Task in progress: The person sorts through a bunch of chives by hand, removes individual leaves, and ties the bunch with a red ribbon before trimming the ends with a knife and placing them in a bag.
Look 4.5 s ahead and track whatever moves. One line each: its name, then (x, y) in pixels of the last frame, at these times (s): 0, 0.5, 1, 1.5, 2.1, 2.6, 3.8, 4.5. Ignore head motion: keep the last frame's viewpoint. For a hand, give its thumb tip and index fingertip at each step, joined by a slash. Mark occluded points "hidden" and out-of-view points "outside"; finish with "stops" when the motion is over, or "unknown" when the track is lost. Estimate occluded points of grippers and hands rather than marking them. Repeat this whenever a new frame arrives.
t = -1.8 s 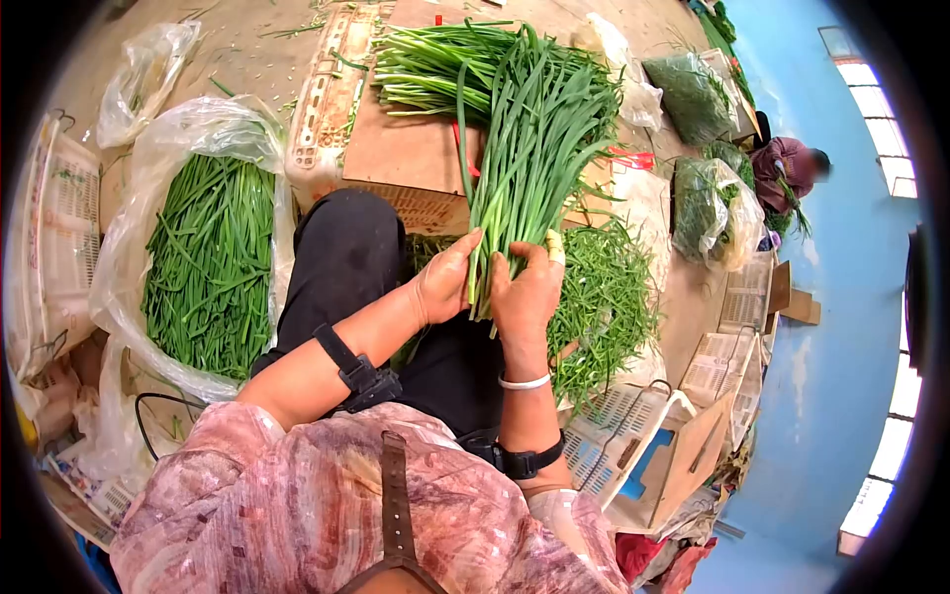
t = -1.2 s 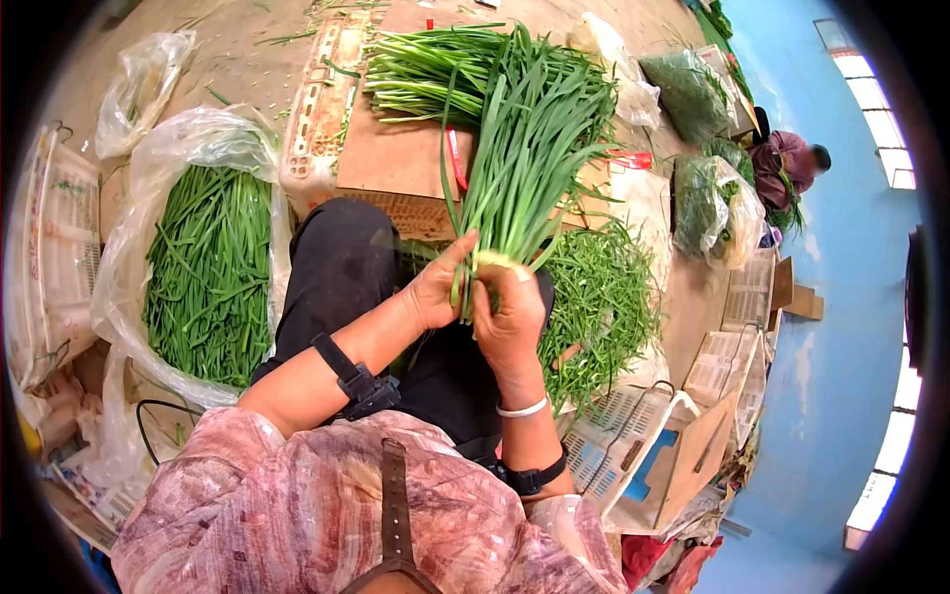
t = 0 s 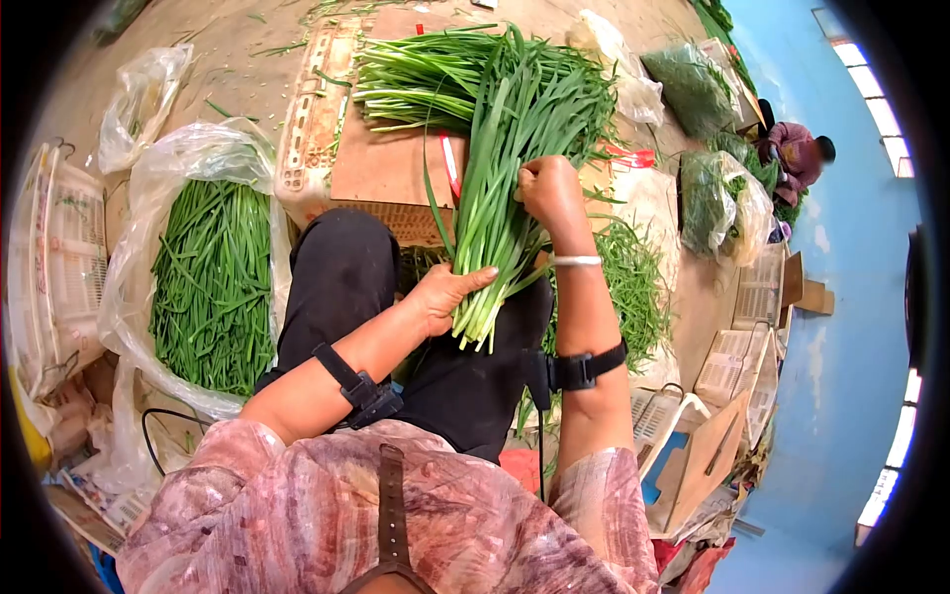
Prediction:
bunch of green chives: (512, 175) (505, 172) (510, 172) (517, 171) (526, 169) (523, 171) (521, 183) (528, 194)
single chive stalk: hidden hidden (562, 169) (687, 120) (726, 248) (671, 246) hidden hidden
left hand: (493, 267)/(496, 265) (503, 280)/(496, 260) (492, 283)/(487, 269) (482, 284)/(481, 271) (480, 281)/(481, 271) (482, 280)/(484, 272) (481, 263)/(493, 271) (446, 313)/(444, 236)
right hand: (520, 166)/(523, 168) (526, 158)/(531, 168) (565, 119)/(567, 131) (768, 107)/(765, 110) (812, 227)/(807, 222) (766, 195)/(757, 194) (579, 253)/(567, 254) (468, 241)/(455, 231)

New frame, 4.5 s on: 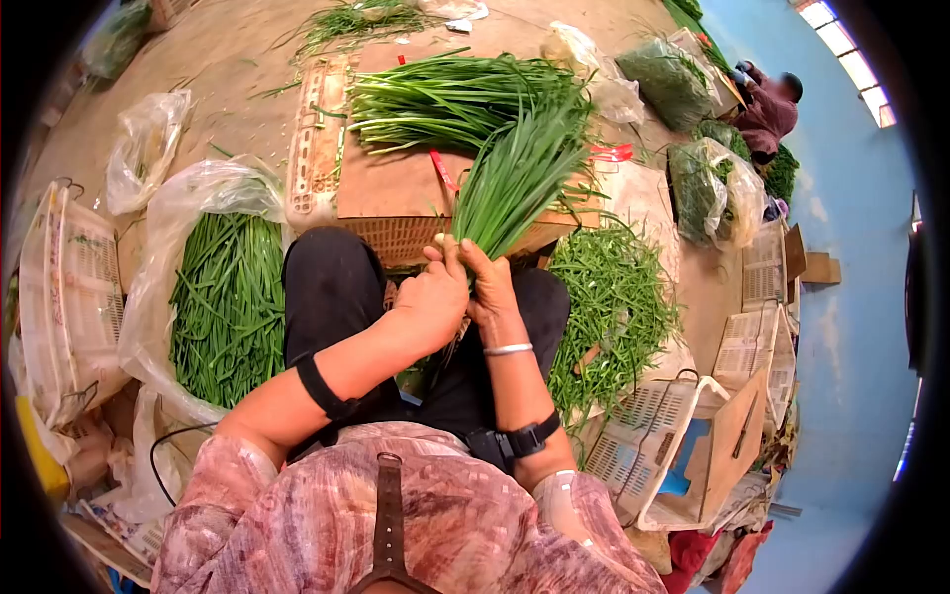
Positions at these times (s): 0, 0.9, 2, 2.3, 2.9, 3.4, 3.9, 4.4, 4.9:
bunch of green chives: (512, 193) (542, 192) (647, 185) (665, 258) (613, 328) (523, 334) (510, 350) (538, 92) (466, 71)
left hand: (452, 312)/(442, 240) (554, 241)/(552, 194) (681, 212)/(637, 103) (541, 304)/(554, 201) (498, 309)/(514, 288) (438, 303)/(447, 296) (418, 305)/(436, 285) (404, 156)/(390, 65) (404, 111)/(414, 64)
right hand: (463, 239)/(451, 234) (489, 297)/(486, 267) (621, 190)/(613, 157) (620, 264)/(628, 216) (640, 354)/(633, 319) (600, 370)/(629, 344) (450, 354)/(472, 281) (531, 92)/(528, 71) (426, 77)/(419, 69)

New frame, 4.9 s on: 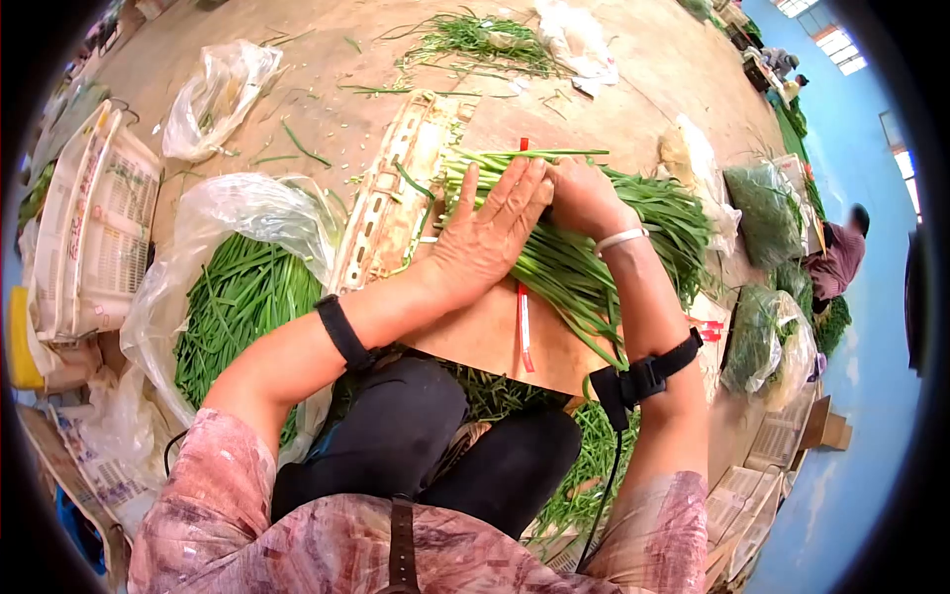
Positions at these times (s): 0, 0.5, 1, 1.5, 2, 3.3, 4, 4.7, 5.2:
bunch of green chives: (601, 208) (587, 227) (588, 258) (577, 284) (578, 278) (616, 286) (587, 279) (602, 281) (582, 278)
red ribbon: (524, 319) (524, 319) (524, 319) (524, 319) (495, 314) (531, 248) (539, 241) (536, 245) (531, 248)
left hand: (508, 234)/(544, 181) (499, 244)/(528, 165) (502, 244)/(537, 182) (504, 258)/(528, 203) (493, 253)/(525, 208) (489, 258)/(525, 205) (549, 208)/(524, 203) (540, 201)/(542, 203) (535, 207)/(543, 205)
right hand: (548, 186)/(543, 171) (560, 153)/(550, 120) (546, 189)/(553, 202) (541, 205)/(555, 213) (550, 166)/(550, 167) (540, 219)/(547, 219) (549, 215)/(551, 213) (548, 216)/(550, 216) (541, 219)/(546, 213)

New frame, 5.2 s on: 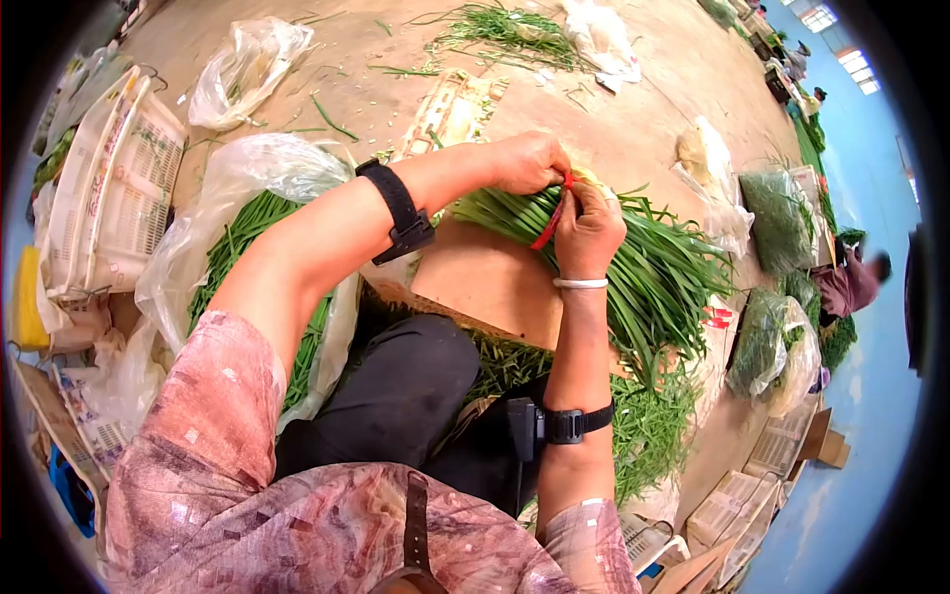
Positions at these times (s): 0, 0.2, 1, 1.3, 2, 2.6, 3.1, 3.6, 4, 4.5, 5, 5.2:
bunch of green chives: (601, 245) (605, 248) (617, 247) (622, 254) (620, 253) (622, 250) (618, 248) (625, 251) (626, 253) (624, 253) (618, 241) (618, 245)
red ribbon: (555, 212) (553, 216) (561, 219) (565, 221) (554, 217) (555, 213) (564, 212) (560, 225) (564, 219) (560, 200) (548, 231) (546, 237)
left hand: (560, 177)/(567, 177) (552, 179)/(562, 178) (464, 110)/(472, 112) (576, 166)/(598, 164) (569, 185)/(584, 184) (568, 174)/(579, 172) (564, 167)/(570, 171) (575, 184)/(576, 184) (576, 178)/(570, 181) (563, 175)/(561, 185) (557, 172)/(554, 175) (554, 179)/(552, 181)
right hand: (566, 186)/(570, 181) (569, 186)/(572, 177) (575, 189)/(576, 183) (575, 192)/(580, 189) (558, 204)/(561, 200) (557, 193)/(561, 187) (563, 189)/(567, 190) (561, 188)/(564, 188) (563, 197)/(572, 179) (562, 204)/(564, 191) (557, 202)/(564, 199) (551, 218)/(561, 215)

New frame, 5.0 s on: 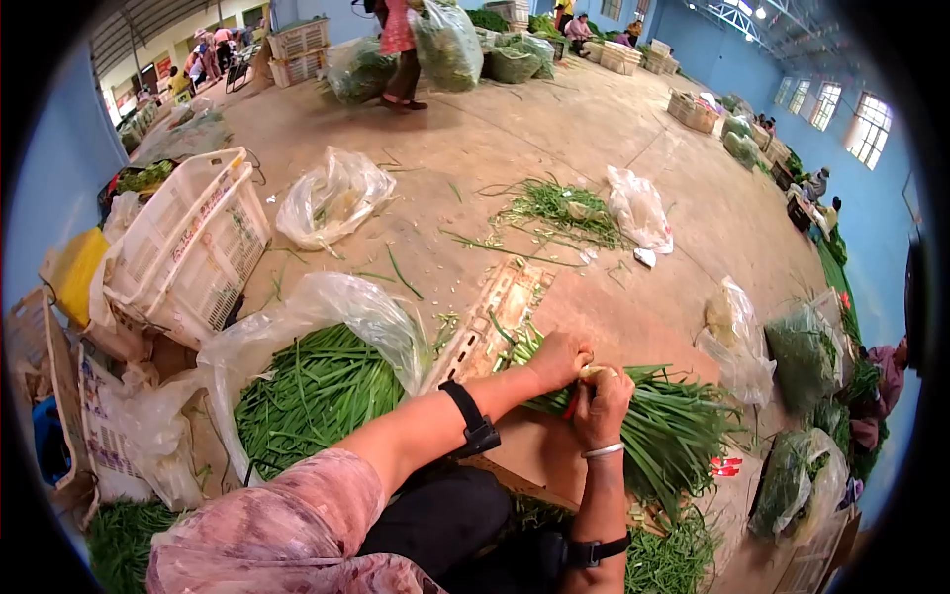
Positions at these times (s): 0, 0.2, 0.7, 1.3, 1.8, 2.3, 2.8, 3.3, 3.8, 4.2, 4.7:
bunch of green chives: (631, 408) (631, 411) (639, 424) (630, 420) (635, 427) (633, 427) (630, 424) (630, 426) (641, 427) (622, 422) (614, 426)
red ribbon: (573, 401) (571, 405) (581, 397) (578, 381) (581, 394) (578, 397) (575, 400) (578, 401) (578, 409) (579, 410) (571, 419)
left hand: (586, 353)/(584, 355) (584, 359)/(582, 360) (576, 373)/(578, 372) (585, 405)/(582, 400) (585, 370)/(588, 379) (585, 362)/(589, 373) (577, 371)/(582, 355) (576, 371)/(588, 366) (569, 396)/(578, 381) (575, 419)/(581, 407) (572, 437)/(560, 441)
right hand: (583, 378)/(589, 375) (577, 391)/(585, 389) (602, 376)/(607, 384) (594, 351)/(593, 350) (581, 395)/(600, 391) (585, 391)/(595, 386) (581, 394)/(582, 391) (589, 395)/(593, 399) (598, 376)/(606, 372) (577, 380)/(586, 360) (569, 368)/(578, 380)

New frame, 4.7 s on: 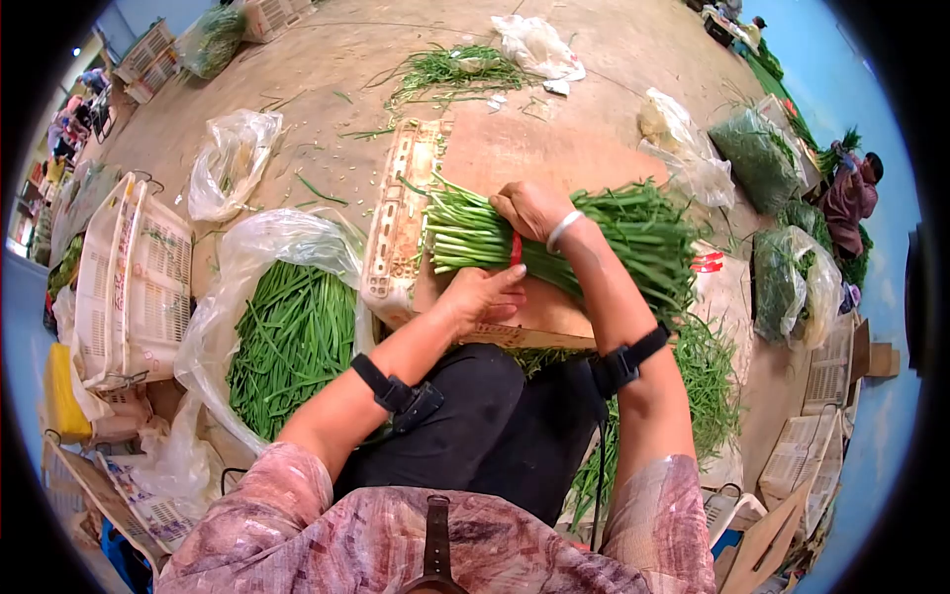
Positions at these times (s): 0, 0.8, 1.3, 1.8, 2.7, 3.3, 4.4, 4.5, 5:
bunch of green chives: (564, 241) (423, 306) (498, 415) (501, 395) (499, 400) (506, 404) (530, 425) (521, 414) (513, 275)
red ribbon: (517, 248) (448, 381) (504, 425) (512, 391) (511, 388) (527, 407) hidden hidden hidden
left hand: (522, 264)/(517, 275) (589, 353)/outside (557, 421)/(567, 355) (558, 375)/(543, 317) (558, 360)/(529, 335) (539, 412)/(535, 327) (549, 407)/(597, 326) (544, 408)/(570, 313) (523, 276)/(549, 173)
right hand: (491, 197)/(509, 207) (595, 365)/(610, 250) (601, 412)/(620, 403) (614, 374)/(629, 377) (583, 387)/(599, 383) (666, 409)/(672, 412) (646, 411)/(641, 389) (656, 419)/(654, 409) (640, 444)/(635, 454)

